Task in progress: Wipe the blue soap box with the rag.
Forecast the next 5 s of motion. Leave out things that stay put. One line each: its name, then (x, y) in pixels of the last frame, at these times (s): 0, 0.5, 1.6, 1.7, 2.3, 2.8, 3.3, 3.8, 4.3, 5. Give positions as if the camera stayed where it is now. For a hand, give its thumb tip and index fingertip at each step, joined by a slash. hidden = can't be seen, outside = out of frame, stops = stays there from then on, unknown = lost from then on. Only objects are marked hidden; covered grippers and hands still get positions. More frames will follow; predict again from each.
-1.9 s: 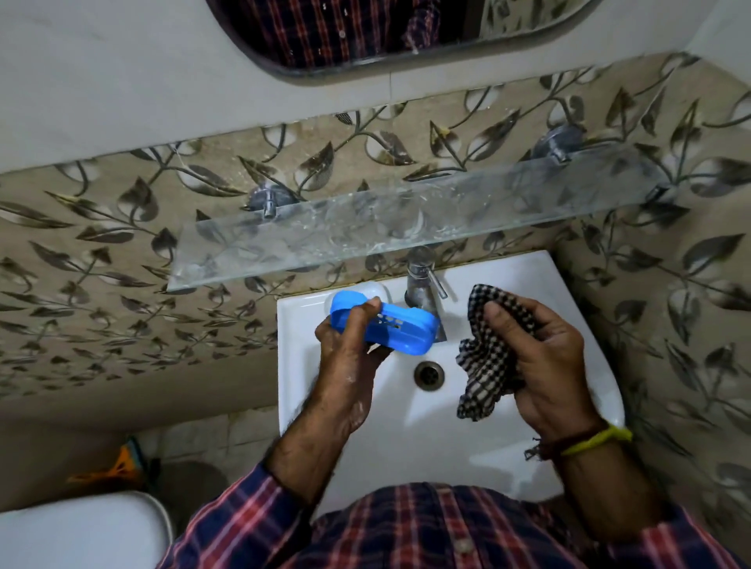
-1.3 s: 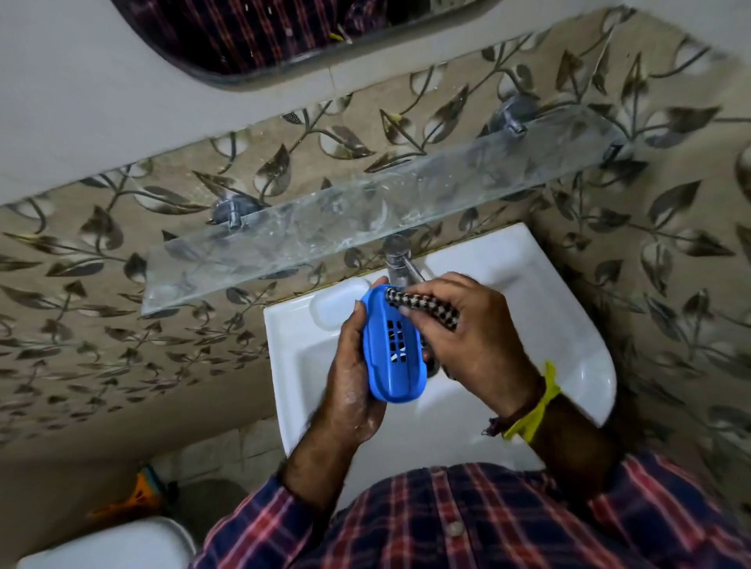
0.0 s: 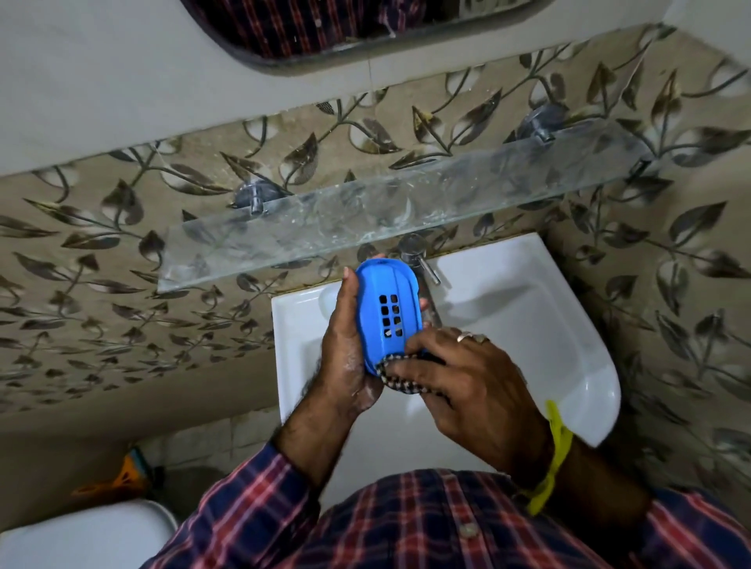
blue soap box: (390, 317) (393, 321) (392, 342) (398, 340) (381, 323) (383, 317) (384, 311) (383, 317) (406, 339) (384, 325)
black-and-white checkered rag: (399, 378) (410, 334) (419, 319) (425, 301) (421, 345) (409, 362) (407, 361) (401, 368) (424, 282) (426, 333)
left hand: (354, 273)/(416, 292) (352, 278)/(415, 291) (363, 294)/(396, 283) (367, 292)/(402, 281) (350, 276)/(382, 264) (352, 269)/(384, 260) (358, 267)/(381, 253) (354, 273)/(386, 269) (383, 288)/(402, 281) (351, 283)/(367, 273)
right hand: (421, 371)/(394, 366) (427, 328)/(402, 315) (409, 321)/(410, 304) (414, 301)/(415, 282) (406, 346)/(405, 334) (415, 365)/(397, 355) (403, 358)/(389, 343) (407, 373)/(390, 362) (402, 283)/(406, 274) (414, 336)/(422, 334)

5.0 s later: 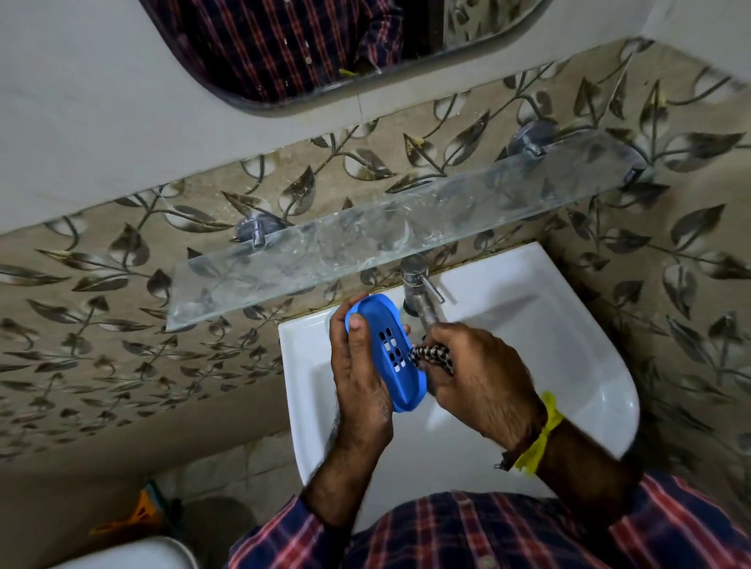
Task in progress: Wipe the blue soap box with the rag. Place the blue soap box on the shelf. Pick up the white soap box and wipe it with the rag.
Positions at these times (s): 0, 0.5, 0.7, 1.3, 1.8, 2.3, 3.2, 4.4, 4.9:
blue soap box: (391, 351) (389, 351) (396, 374) (387, 374) (383, 366) (342, 256) (379, 229) stops
black-and-white checkered rag: (433, 355) (488, 364) (475, 383) (480, 389) (483, 371) (454, 361) (463, 346) (491, 374) (478, 378)
white soap box: (353, 327) (353, 327) (353, 327) (353, 327) (353, 327) (353, 327) (353, 327) (361, 334) (378, 361)
left hand: (355, 311)/(371, 299) (420, 343)/(363, 295) (431, 362)/(381, 330) (356, 376)/(348, 371) (356, 375)/(339, 361) (329, 263)/(293, 240) (376, 253)/(306, 190) (331, 336)/(324, 337) (356, 371)/(362, 353)
right hand: (422, 359)/(429, 356) (451, 338)/(457, 330) (441, 349)/(446, 344) (464, 358)/(458, 347) (469, 327)/(468, 330) (438, 319)/(437, 321) (452, 302)/(451, 305) (482, 329)/(483, 328) (460, 338)/(464, 338)

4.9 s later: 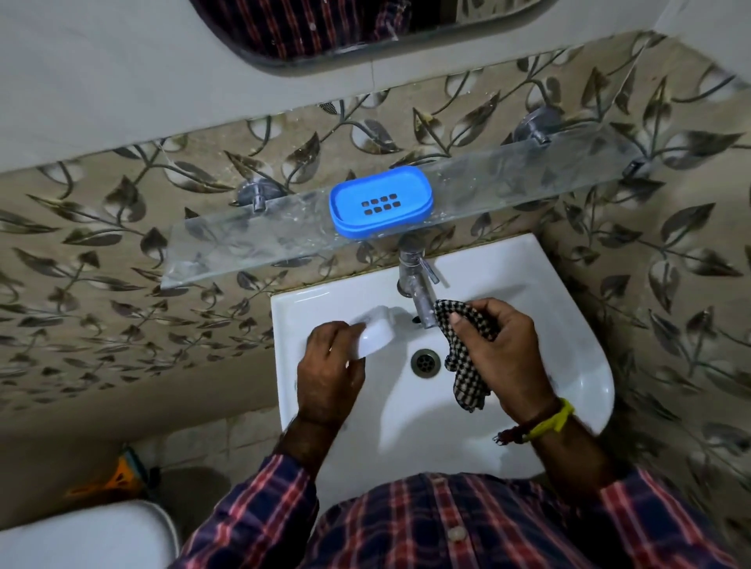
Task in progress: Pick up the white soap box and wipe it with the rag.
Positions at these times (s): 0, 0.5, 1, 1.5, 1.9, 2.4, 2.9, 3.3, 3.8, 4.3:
black-and-white checkered rag: (467, 354) (451, 348) (449, 357) (445, 350) (446, 367) (452, 371) (454, 367) (447, 359) (439, 353) (461, 368)
white soap box: (371, 333) (414, 335) (412, 346) (415, 335) (415, 322) (420, 330) (419, 306) (423, 309) (422, 312) (414, 313)
left hand: (348, 342)/(355, 325) (417, 323)/(405, 283) (398, 294)/(417, 280) (397, 284)/(427, 277) (397, 274)/(429, 273) (399, 277)/(435, 281) (391, 261)/(414, 242) (413, 289)/(425, 265) (412, 289)/(428, 268) (425, 312)/(411, 268)
right hand: (452, 316)/(456, 315) (422, 313)/(422, 304) (414, 320)/(406, 317) (421, 311)/(410, 307) (415, 333)/(410, 336) (418, 330)/(413, 335) (416, 342)/(426, 349) (412, 359)/(415, 358) (405, 363)/(408, 351) (421, 329)/(419, 332)

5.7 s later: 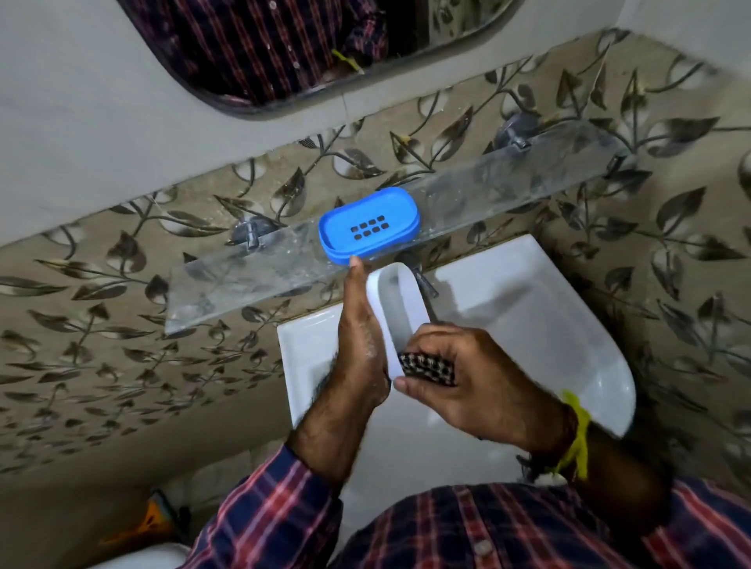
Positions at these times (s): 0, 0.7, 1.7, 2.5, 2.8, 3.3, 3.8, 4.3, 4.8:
black-and-white checkered rag: (428, 368) (449, 398) (455, 364) (416, 346) (424, 364) (418, 399) (425, 345) (423, 333) (417, 330)
white soap box: (397, 318) (402, 348) (410, 348) (416, 362) (417, 360) (407, 345) (411, 340) (411, 344) (415, 356)
left hand: (362, 250)/(406, 266) (373, 303)/(409, 314) (363, 294)/(423, 303) (367, 310)/(425, 313) (366, 309)/(424, 314) (362, 293)/(410, 303) (355, 295)/(426, 295) (358, 294)/(422, 293) (375, 303)/(435, 300)
right hand: (393, 379)/(407, 370) (395, 360)/(402, 374) (425, 329)/(418, 308) (415, 352)/(392, 335) (417, 359)/(393, 353) (431, 398)/(398, 402) (423, 354)/(415, 342) (418, 329)/(418, 326) (409, 332)/(394, 319)

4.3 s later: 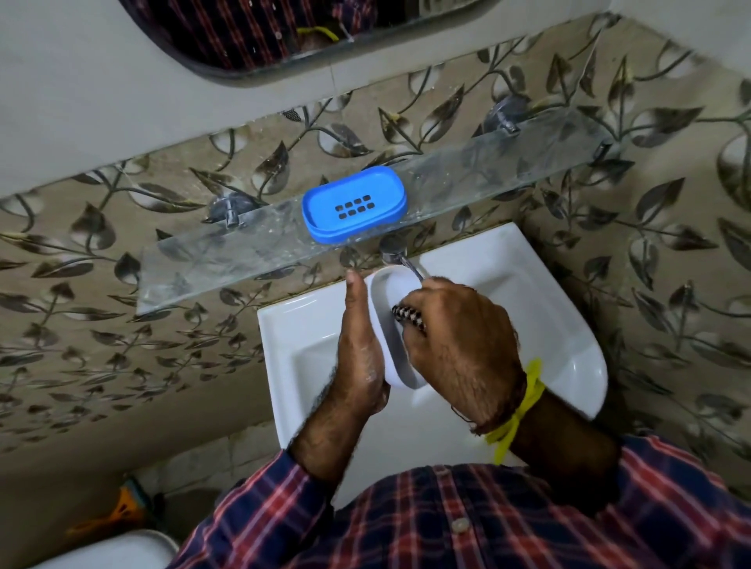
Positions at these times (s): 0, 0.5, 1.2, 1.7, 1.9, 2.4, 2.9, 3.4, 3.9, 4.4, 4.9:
black-and-white checkered rag: (410, 316) (404, 312) (413, 367) (465, 353) (451, 354) (399, 293) (400, 281) (397, 315) (391, 339) (415, 321) (391, 310)
white soap box: (397, 326) (400, 339) (397, 322) (398, 329) (391, 347) (389, 352) (397, 343) (388, 347) (390, 348) (369, 318) (404, 346)
left hand: (343, 275)/(409, 275) (361, 285)/(422, 283) (356, 266)/(395, 270) (368, 296)/(377, 291) (372, 316)/(374, 306) (392, 309)/(403, 307) (392, 296)/(401, 295) (378, 297)/(404, 320) (369, 302)/(386, 311) (352, 302)/(371, 313) (389, 307)/(389, 315)
right hand: (405, 311)/(404, 309) (396, 314)/(380, 301) (418, 372)/(392, 377) (439, 305)/(438, 302) (420, 325)/(418, 307) (404, 299)/(378, 280) (416, 289)/(382, 273) (417, 317)/(375, 301) (430, 336)/(386, 318) (393, 321)/(399, 286) (408, 300)/(386, 283)

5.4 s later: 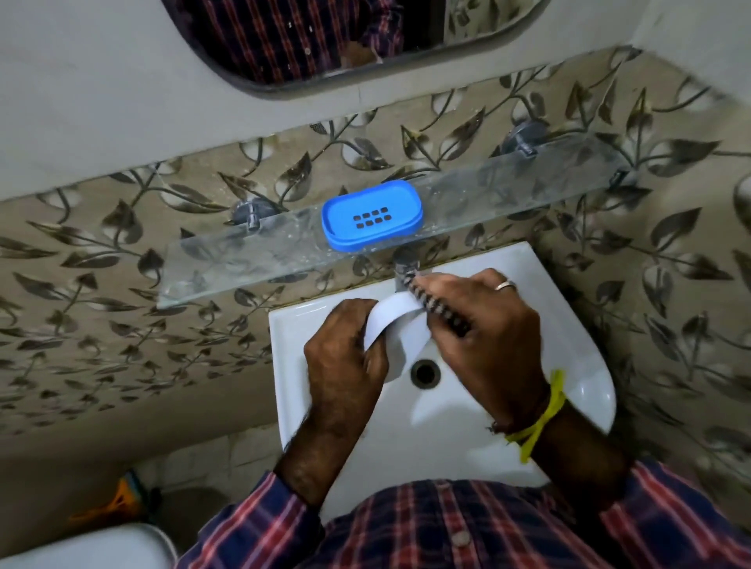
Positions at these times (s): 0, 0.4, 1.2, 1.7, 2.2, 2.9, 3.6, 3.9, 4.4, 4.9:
black-and-white checkered rag: (439, 309) (442, 313) (441, 310) (453, 302) (441, 324) (403, 345) (430, 334) (404, 330) (409, 322) (382, 366)
white soap box: (398, 331) (399, 336) (393, 325) (407, 321) (391, 315) (380, 324) (403, 362) (394, 357) (402, 353) (388, 331)
left hand: (374, 318)/(375, 311) (376, 320)/(380, 314) (360, 313)/(366, 302) (380, 318)/(390, 306) (373, 292)/(378, 300) (375, 271)/(367, 283) (365, 309)/(424, 322) (369, 308)/(414, 304) (371, 305)/(422, 294) (356, 286)/(415, 292)
right hand: (441, 303)/(424, 274) (445, 309)/(434, 277) (444, 314)/(433, 281) (449, 299)/(450, 273) (414, 299)/(420, 295) (406, 334)/(394, 313) (406, 335)/(410, 311) (408, 349)/(397, 318) (402, 319)/(389, 301) (398, 375)/(384, 359)

